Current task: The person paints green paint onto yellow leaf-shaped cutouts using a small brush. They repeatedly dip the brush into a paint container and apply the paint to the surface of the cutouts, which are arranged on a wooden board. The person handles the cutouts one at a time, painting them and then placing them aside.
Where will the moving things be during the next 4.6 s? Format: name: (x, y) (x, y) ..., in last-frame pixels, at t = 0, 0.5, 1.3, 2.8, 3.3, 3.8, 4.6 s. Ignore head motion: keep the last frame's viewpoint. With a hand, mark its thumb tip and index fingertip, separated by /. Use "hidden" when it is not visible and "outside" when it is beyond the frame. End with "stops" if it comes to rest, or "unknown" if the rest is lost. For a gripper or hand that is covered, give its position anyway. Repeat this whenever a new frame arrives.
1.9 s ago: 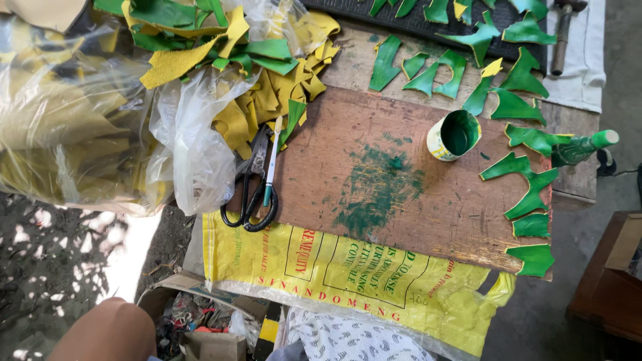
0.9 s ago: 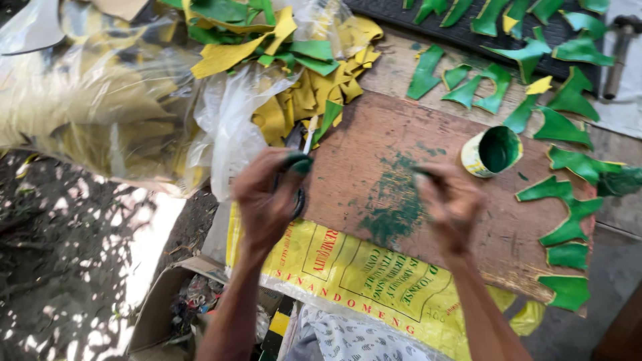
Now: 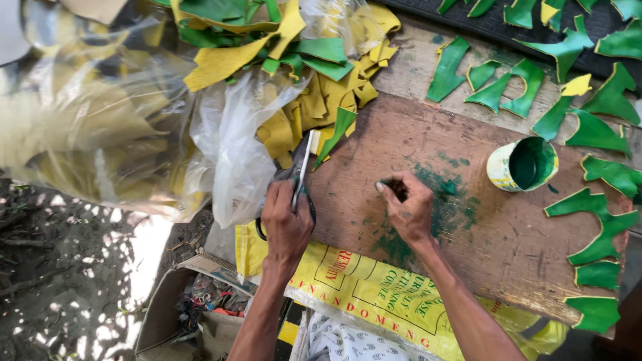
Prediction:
white toothbrush with teal handle end: (304, 168) (351, 198) (348, 221) stops
small green paint-soaked dauber: (448, 188) (448, 188) (477, 212) (419, 237) (434, 221) (439, 215) (434, 210)
narrow tapered green cutout: (337, 133) (337, 133) (433, 205) (438, 208) (430, 214) (413, 225) (412, 232)
left hand: (303, 194)/(300, 183) (337, 180)/(333, 170) (404, 223)/(404, 216) (409, 246)/(399, 243) (406, 249)/(395, 246) (384, 261)/(376, 257) (384, 265)/(374, 262)
right hand: (382, 182)/(385, 180) (408, 172)/(409, 166) (468, 216)/(473, 208) (419, 230)/(421, 226) (430, 216)/(432, 217) (424, 218)/(427, 217) (422, 214)/(425, 212)

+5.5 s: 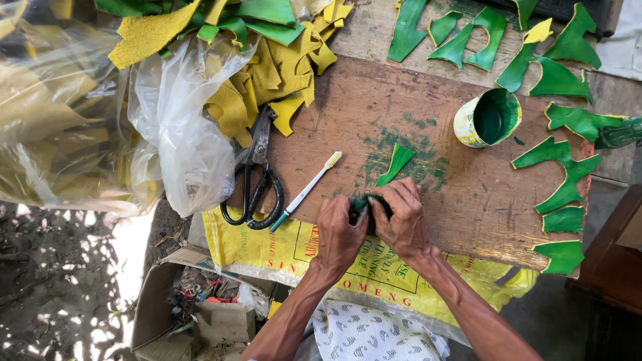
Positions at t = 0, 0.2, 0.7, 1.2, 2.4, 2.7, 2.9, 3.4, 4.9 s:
small green paint-soaked dauber: (375, 202) (377, 190) (401, 152) (423, 147) (410, 168) (380, 129) (364, 109) (395, 105) (487, 114)
narrow tapered green cutout: (393, 168) (394, 165) (385, 181) (392, 179) outside outside outside outside hidden
curved notched green cutout: hidden hidden hidden hidden hidden hidden hidden (319, 4) (372, 143)
left hand: (366, 210)/(354, 206) (365, 209)/(353, 209) (363, 215)/(350, 217) (364, 220)/(353, 219) unknown
right hand: (371, 201)/(374, 194) (378, 185)/(379, 181) (395, 156)/(397, 153) (412, 150)/(415, 147) (409, 172)/(415, 161) (383, 132)/(383, 124) (366, 111)/(366, 105) (407, 109)/(401, 99) (482, 122)/(482, 110)

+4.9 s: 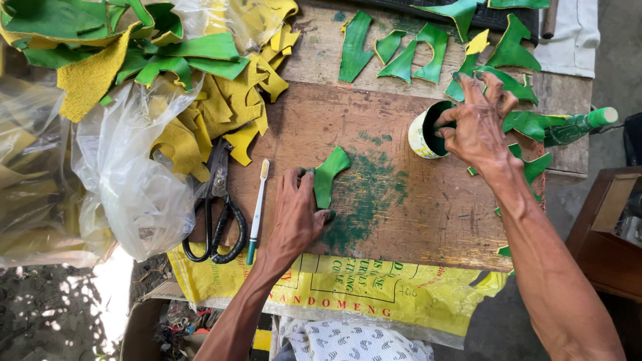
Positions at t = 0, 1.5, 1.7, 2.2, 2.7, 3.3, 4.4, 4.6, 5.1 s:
small green paint-soaked dauber: (441, 130) (335, 209) (327, 213) (323, 209) (330, 207) (352, 173) (344, 179) (331, 214) (322, 211)
curved notched green cutout: (328, 174) (331, 187) (330, 186) (329, 182) (330, 187) (321, 190) (327, 190) (328, 187) (327, 185)
left hand: (325, 216)/(311, 173) (321, 224)/(304, 207) (321, 224)/(302, 205) (321, 223)/(301, 205) (325, 222)/(304, 205) (329, 223)/(311, 210) (331, 225)/(315, 228) (330, 225)/(315, 226) (327, 225)/(310, 220)
right hand: (438, 138)/(436, 127) (335, 210)/(334, 203) (324, 215)/(323, 209) (322, 201)/(321, 196) (328, 211)/(327, 204) (342, 176)/(345, 170) (338, 179)/(336, 175) (334, 218)/(329, 211) (328, 214)/(322, 209)

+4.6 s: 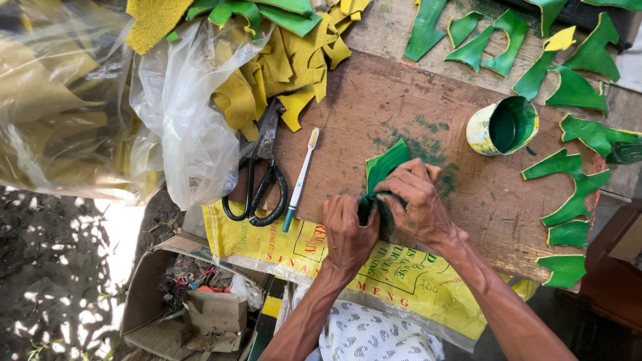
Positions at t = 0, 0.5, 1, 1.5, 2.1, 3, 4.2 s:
small green paint-soaked dauber: (380, 195) (370, 190) (369, 171) (377, 180) (416, 133) (402, 141) (388, 159)
curved notched green cutout: (382, 166) (381, 164) (367, 183) (375, 168) (381, 167) (376, 169) (376, 176)
left hand: (375, 206)/(362, 203) (372, 205)/(359, 196) (373, 204)/(360, 194) (375, 202)/(361, 200) (376, 202)/(362, 197) (374, 202)/(359, 202) (381, 160)/(387, 154)
right hand: (382, 199)/(379, 191) (376, 194)/(372, 188) (367, 173)/(368, 167) (374, 174)/(374, 173) (396, 142)/(401, 140) (402, 133)/(403, 131) (386, 164)/(386, 163)

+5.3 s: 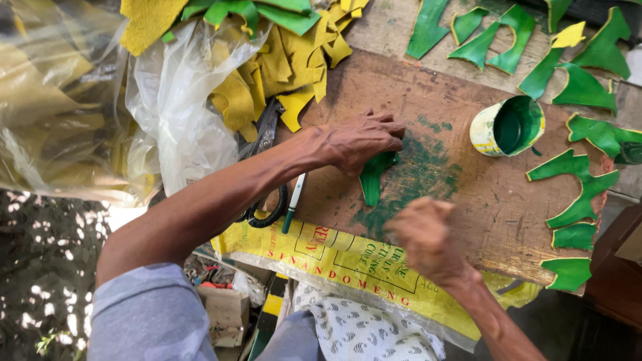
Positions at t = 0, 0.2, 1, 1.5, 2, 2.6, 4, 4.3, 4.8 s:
small green paint-soaked dauber: (392, 231) (428, 197) (411, 128) (411, 128) (412, 127) (425, 131) (361, 205) (366, 189) (387, 161)
curved notched green cutout: (374, 173) (386, 168) outside outside outside outside hidden hidden hidden
flared triangular green cutout: (287, 5) (287, 5) hidden hidden (312, 3) (396, 120) (368, 174) (364, 174) (365, 179)
left hand: (363, 168)/(386, 153) (376, 159)/(400, 136) outside (294, 11)/(313, 8) (293, 12)/outside (396, 144)/(388, 89) (350, 217)/(336, 197) stops
right hand: (394, 224)/(389, 224) (428, 199)/(432, 195) (411, 133)/(416, 127) (413, 132)/(417, 125) (412, 130)/(416, 122) (426, 133)/(429, 127) (360, 207)/(359, 199) (363, 188)/(363, 184) (383, 163)/(385, 158)

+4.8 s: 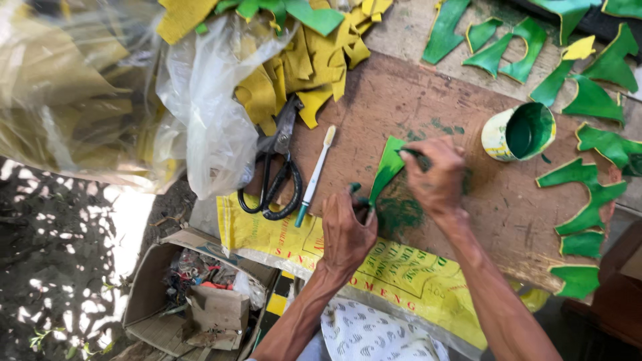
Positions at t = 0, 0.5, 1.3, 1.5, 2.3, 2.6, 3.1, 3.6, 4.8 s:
small green paint-soaked dauber: (406, 151) (388, 176) (384, 168) (389, 148) (390, 163) (373, 189) (361, 201) (372, 152) (406, 143)
flared triangular green cutout: (387, 167) (378, 176) (373, 176) (378, 175) (377, 171) (374, 163) (374, 158) (366, 167) (364, 160)
left hand: (370, 208)/(355, 185) (367, 224)/(355, 212) (366, 220)/(356, 213) (366, 223)/(355, 216) (366, 219)/(354, 214) (361, 215)/(350, 210) (359, 212)/(346, 207) (363, 215)/(348, 206) (356, 208)/(346, 196)
right hand: (402, 154)/(405, 149) (385, 170)/(388, 172) (384, 170)/(381, 175) (383, 152)/(385, 153) (395, 150)/(399, 155) (371, 193)/(372, 190) (368, 203)/(362, 198) (374, 154)/(373, 156) (407, 139)/(410, 136)

